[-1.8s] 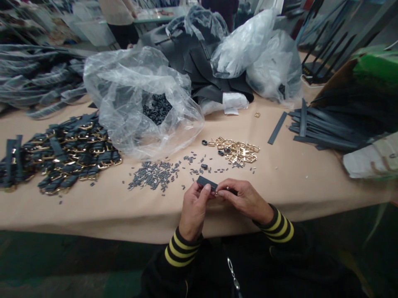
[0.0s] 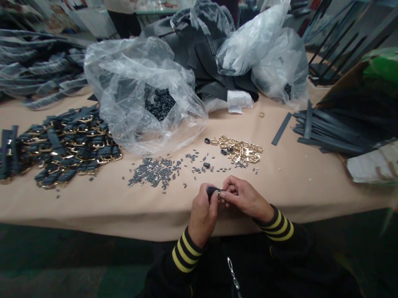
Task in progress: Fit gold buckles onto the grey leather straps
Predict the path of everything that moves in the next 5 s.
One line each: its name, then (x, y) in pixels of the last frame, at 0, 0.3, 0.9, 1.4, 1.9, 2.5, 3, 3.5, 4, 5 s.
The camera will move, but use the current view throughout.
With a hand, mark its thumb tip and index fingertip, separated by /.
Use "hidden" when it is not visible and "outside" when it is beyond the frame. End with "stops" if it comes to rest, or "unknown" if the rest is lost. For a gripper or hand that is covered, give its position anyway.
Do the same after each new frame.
grey leather strap: (214, 191) (218, 191) (226, 200) (228, 198) (215, 191) (212, 176) (214, 177) (218, 170) (220, 170) (223, 187)
gold buckle: (220, 194) (223, 188) (214, 192) (209, 191) (200, 188) (188, 184) (193, 186) (194, 188) (201, 188) (198, 191)
small dark keeper loop: (206, 165) (206, 165) (206, 165) (206, 165) (206, 165) (209, 160) (210, 180) (209, 181) (212, 182) hidden
left hand: (217, 192)/(218, 190) (216, 195)/(222, 188) (219, 193)/(214, 197) (218, 191)/(210, 194) (213, 187)/(210, 194) (202, 179)/(201, 186) (204, 183)/(205, 188) (205, 183)/(207, 189) (208, 184)/(213, 189) (211, 187)/(210, 195)
right hand: (220, 195)/(224, 193) (224, 190)/(227, 190) (224, 197)/(222, 198) (225, 193)/(226, 204) (216, 187)/(217, 192) (210, 161)/(207, 163) (211, 178)/(211, 180) (213, 181)/(210, 184) (216, 184)/(216, 182) (229, 191)/(232, 197)

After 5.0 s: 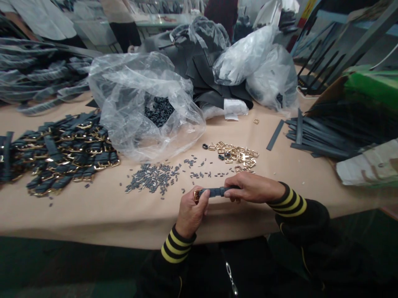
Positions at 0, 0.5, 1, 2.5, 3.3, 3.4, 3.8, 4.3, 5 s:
grey leather strap: (220, 191) (212, 195) (209, 200) (228, 179) stops
gold buckle: (197, 195) (198, 199) (198, 200) hidden (202, 180) stops
grey leather strap: (275, 135) (275, 135) (275, 135) (227, 199) (226, 204) (226, 205) (227, 211) (220, 201) (237, 177)
left hand: (209, 191)/(208, 200) (211, 193)/(209, 203) (203, 195)/(203, 205) (196, 179)/(196, 184) (202, 194)/(202, 189) (199, 192)/(201, 186) (208, 192)/(206, 191) (214, 201)/(223, 202) (207, 146)/(208, 149)
right hand: (226, 196)/(230, 201) (215, 197)/(225, 203) (204, 199)/(214, 206) (234, 203)/(238, 207) (219, 200)/(221, 204) (219, 199)/(221, 203) (215, 203)/(214, 205) (221, 207)/(220, 209) (233, 180)/(233, 188)

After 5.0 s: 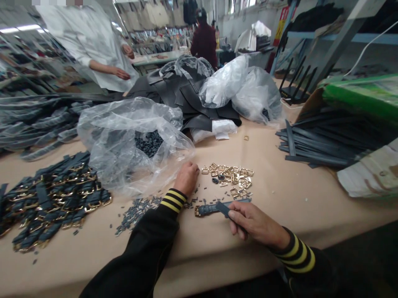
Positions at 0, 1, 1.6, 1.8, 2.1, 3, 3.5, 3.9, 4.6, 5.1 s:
grey leather strap: (228, 213) (215, 229) (212, 223) (214, 233) (208, 230) (244, 200) (232, 213) (229, 214) (227, 237) (230, 245)
small dark keeper loop: (197, 170) hidden (210, 217) hidden hidden hidden hidden hidden hidden hidden
gold buckle: hidden hidden hidden hidden hidden (209, 169) (211, 213) (209, 215) (211, 222) (216, 233)
left hand: (200, 172)/(201, 176) (213, 226)/(216, 223) (210, 224)/(212, 224) (209, 223)/(206, 219) (215, 226)/(216, 234) (208, 169)/(208, 174) (215, 212)/(214, 215) (210, 219)/(211, 212) (211, 224)/(214, 219) (217, 230)/(219, 225)
right hand: (227, 212)/(229, 221) (219, 223)/(226, 235) (217, 219)/(221, 233) (216, 221)/(217, 229) (211, 228)/(214, 229) (235, 196)/(233, 196) (216, 211)/(218, 216) (222, 211)/(222, 211) (234, 232)/(225, 230) (234, 238)/(229, 240)

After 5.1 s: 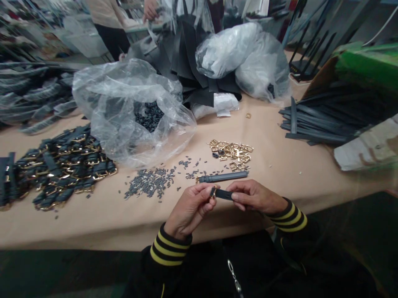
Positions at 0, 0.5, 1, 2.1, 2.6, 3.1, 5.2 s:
grey leather strap: (227, 195) (220, 192) (213, 195) (215, 194) (211, 192) (214, 207) (214, 181)
gold buckle: (214, 193) (222, 193) (221, 197) (220, 197) (220, 195) (220, 203) (196, 185)
left hand: (215, 190)/(217, 187) (224, 191)/(219, 194) (219, 198)/(220, 200) (216, 194)/(217, 196) (221, 193)/(219, 194) (226, 206)/(224, 199) (205, 186)/(205, 191)
right hand: (230, 197)/(226, 200) (225, 196)/(223, 198) (221, 199)/(222, 201) (222, 197)/(223, 200) (219, 197)/(224, 190) (221, 206)/(222, 201) (215, 152)/(212, 150)

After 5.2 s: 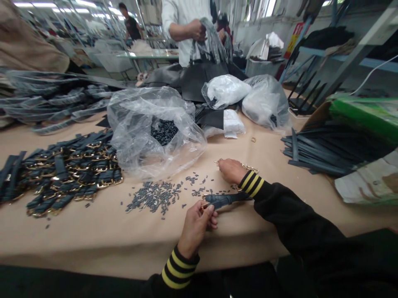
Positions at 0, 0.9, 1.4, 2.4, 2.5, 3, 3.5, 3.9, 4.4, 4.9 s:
grey leather strap: (223, 201) (223, 206) (230, 195) (231, 200) (231, 200) (236, 197) (230, 205) (232, 218) (225, 219) (238, 208)
gold buckle: (205, 204) (210, 210) (209, 211) (212, 211) (212, 211) (214, 215) (208, 211) (216, 218) (212, 219) hidden
small dark keeper loop: (220, 168) (227, 205) (222, 204) (224, 207) (223, 209) (222, 213) hidden hidden hidden hidden
left hand: (215, 205)/(213, 211) (220, 209)/(219, 210) (218, 207)/(216, 211) (222, 210)/(221, 213) (221, 209)/(220, 212) (220, 209)/(224, 216) (219, 209)/(218, 213) (226, 213)/(223, 220) (224, 215)/(222, 223) (216, 200)/(215, 204)
right hand: (225, 171)/(221, 168) (227, 204)/(227, 202) (223, 203)/(224, 204) (227, 206)/(225, 207) (225, 209)/(223, 208) (225, 213)/(225, 215) (239, 203)/(234, 195) (237, 224)/(246, 233) (227, 220)/(237, 231) (231, 186)/(230, 189)

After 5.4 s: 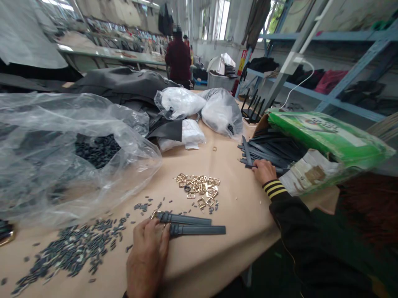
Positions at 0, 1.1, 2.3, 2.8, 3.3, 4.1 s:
grey leather strap: hidden (202, 265) (197, 268) (179, 252) (189, 226) (192, 213)
left hand: (169, 228)/(163, 221) (169, 244)/(171, 263) (165, 244)/(168, 240) (165, 253)/(164, 242) (181, 218)/(184, 223) (187, 213)/(185, 216)
right hand: (254, 167)/(254, 166) (188, 262)/(188, 259) (179, 257)/(180, 256) (180, 254)/(179, 255) (193, 230)/(195, 241) (197, 215)/(201, 227)

